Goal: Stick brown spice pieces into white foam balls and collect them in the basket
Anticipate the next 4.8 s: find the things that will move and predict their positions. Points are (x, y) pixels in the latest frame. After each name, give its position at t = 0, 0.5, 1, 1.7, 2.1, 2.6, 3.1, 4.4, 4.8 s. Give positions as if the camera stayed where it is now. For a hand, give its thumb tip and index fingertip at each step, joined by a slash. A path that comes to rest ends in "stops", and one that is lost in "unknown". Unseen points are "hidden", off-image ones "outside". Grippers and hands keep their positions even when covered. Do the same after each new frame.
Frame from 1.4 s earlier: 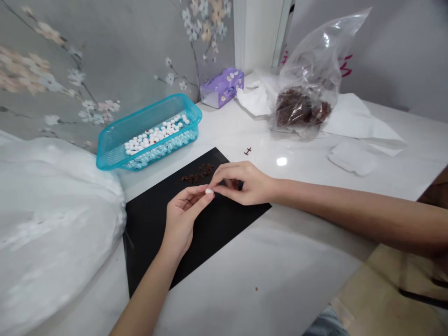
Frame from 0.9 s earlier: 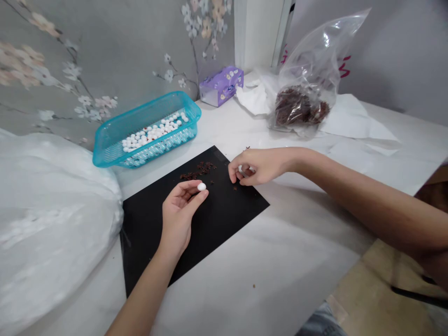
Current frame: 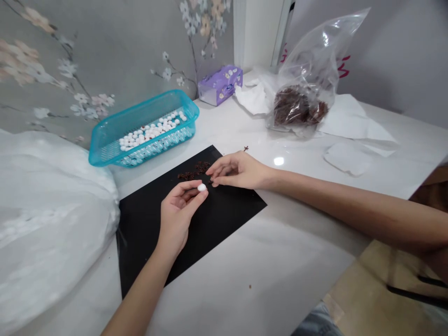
white foam ball: (202, 188) (201, 185) (204, 187) (203, 188) (204, 190) (205, 194) (206, 192) (176, 187) hidden
left hand: (207, 193)/(201, 183) (206, 191)/(200, 182) (208, 193)/(202, 184) (209, 195)/(203, 185) (210, 197)/(204, 187) (211, 199)/(205, 191) (211, 196)/(206, 189) (175, 182)/(179, 184) (111, 118)/(110, 122)
right hand: (214, 184)/(208, 177) (207, 182)/(212, 180) (206, 181)/(212, 187) (207, 185)/(211, 188) (206, 191)/(212, 190) (206, 196)/(216, 191) (210, 186)/(215, 185) (212, 182)/(206, 178) (214, 190)/(206, 192)

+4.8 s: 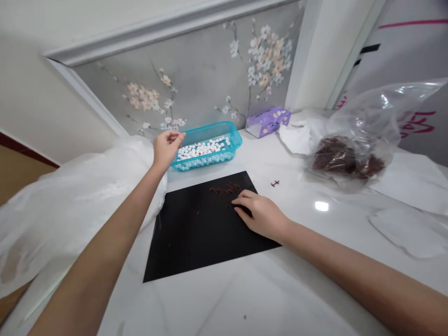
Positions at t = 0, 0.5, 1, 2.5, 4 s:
left hand: (186, 135)/(184, 136) (158, 172)/(159, 172) (129, 196)/(131, 192) (221, 227)/(220, 219) (223, 229)/(225, 225)
right hand: (239, 206)/(232, 205) (241, 204)/(234, 207) (240, 208)/(239, 211) (224, 217)/(229, 222) (224, 224)/(230, 227)

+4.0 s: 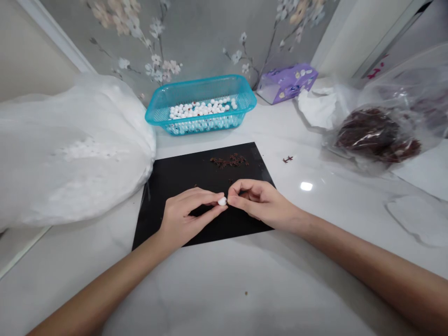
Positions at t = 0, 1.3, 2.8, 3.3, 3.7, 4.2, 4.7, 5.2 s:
white foam ball: (223, 201) (227, 206) (228, 207) (226, 196) (228, 201) (228, 206) (199, 152) hidden
left hand: (223, 206)/(227, 202) (230, 212)/(231, 205) (230, 213)/(232, 209) (225, 202)/(229, 199) (227, 207)/(231, 204) (229, 211)/(231, 208) (199, 154)/(200, 149) (122, 98)/(123, 94)
right hand: (227, 201)/(232, 204) (227, 202)/(239, 215) (226, 203)/(238, 215) (233, 195)/(232, 186) (232, 209)/(230, 205) (233, 211)/(232, 213) (239, 185)/(227, 181) (236, 187)/(236, 192)

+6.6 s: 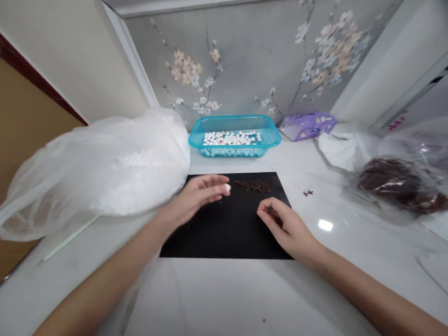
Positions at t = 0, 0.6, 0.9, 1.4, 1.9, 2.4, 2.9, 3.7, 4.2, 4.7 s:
white foam ball: (227, 188) (249, 208) (249, 209) (249, 211) (250, 214) (249, 209) (249, 210) hidden hidden hidden
left hand: (226, 188)/(227, 182) (249, 210)/(250, 204) (249, 214)/(249, 207) (249, 215)/(250, 207) (249, 218)/(249, 210) (249, 215)/(250, 209) (243, 202)/(247, 201) (208, 195)/(205, 197) (203, 192)/(201, 196) (218, 193)/(221, 187)
right hand: (260, 211)/(262, 217) (260, 206)/(261, 214) (258, 209)/(260, 216) (256, 210)/(259, 218) (254, 213)/(261, 220) (256, 219)/(253, 212) (257, 215)/(255, 211) (156, 164)/(157, 165) (150, 162)/(154, 159) (224, 201)/(222, 191)

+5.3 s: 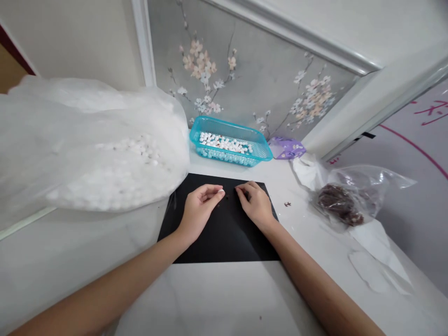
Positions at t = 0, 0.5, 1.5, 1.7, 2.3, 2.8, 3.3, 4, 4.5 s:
white foam ball: (222, 191) (221, 191) (222, 191) (222, 192) (225, 194) (227, 193) (230, 196) (231, 199) (231, 200)
left hand: (226, 192)/(224, 189) (224, 190)/(223, 189) (226, 193)/(223, 190) (226, 193)/(224, 190) (229, 196)/(227, 190) (232, 199)/(229, 191) (234, 201)/(232, 193) (235, 203)/(234, 195) (235, 205)/(236, 199)
right hand: (239, 189)/(234, 190) (241, 197)/(234, 196) (238, 195)/(239, 190) (239, 194)/(240, 191) (239, 194)/(240, 191) (238, 196)/(242, 194) (238, 196)/(243, 196) (238, 197)/(244, 197) (238, 198)/(240, 197)

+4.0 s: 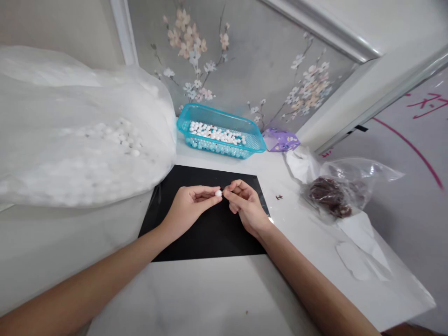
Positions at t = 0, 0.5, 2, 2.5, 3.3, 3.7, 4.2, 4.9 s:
white foam ball: hidden hidden hidden hidden hidden (209, 184) (216, 189) (217, 191)
left hand: (223, 198)/(223, 190) (223, 199)/(224, 193) (216, 182)/(216, 184) (210, 191)/(212, 186) (209, 181)/(212, 179) (211, 183)/(211, 180) (217, 191)/(218, 186) (219, 192)/(219, 186)
right hand: (226, 191)/(232, 191) (225, 193)/(229, 191) (233, 138)/(234, 136) (133, 153)/(132, 152) (211, 186)/(210, 184) (221, 198)/(224, 199) (222, 192)/(223, 195) (221, 192)/(223, 197)

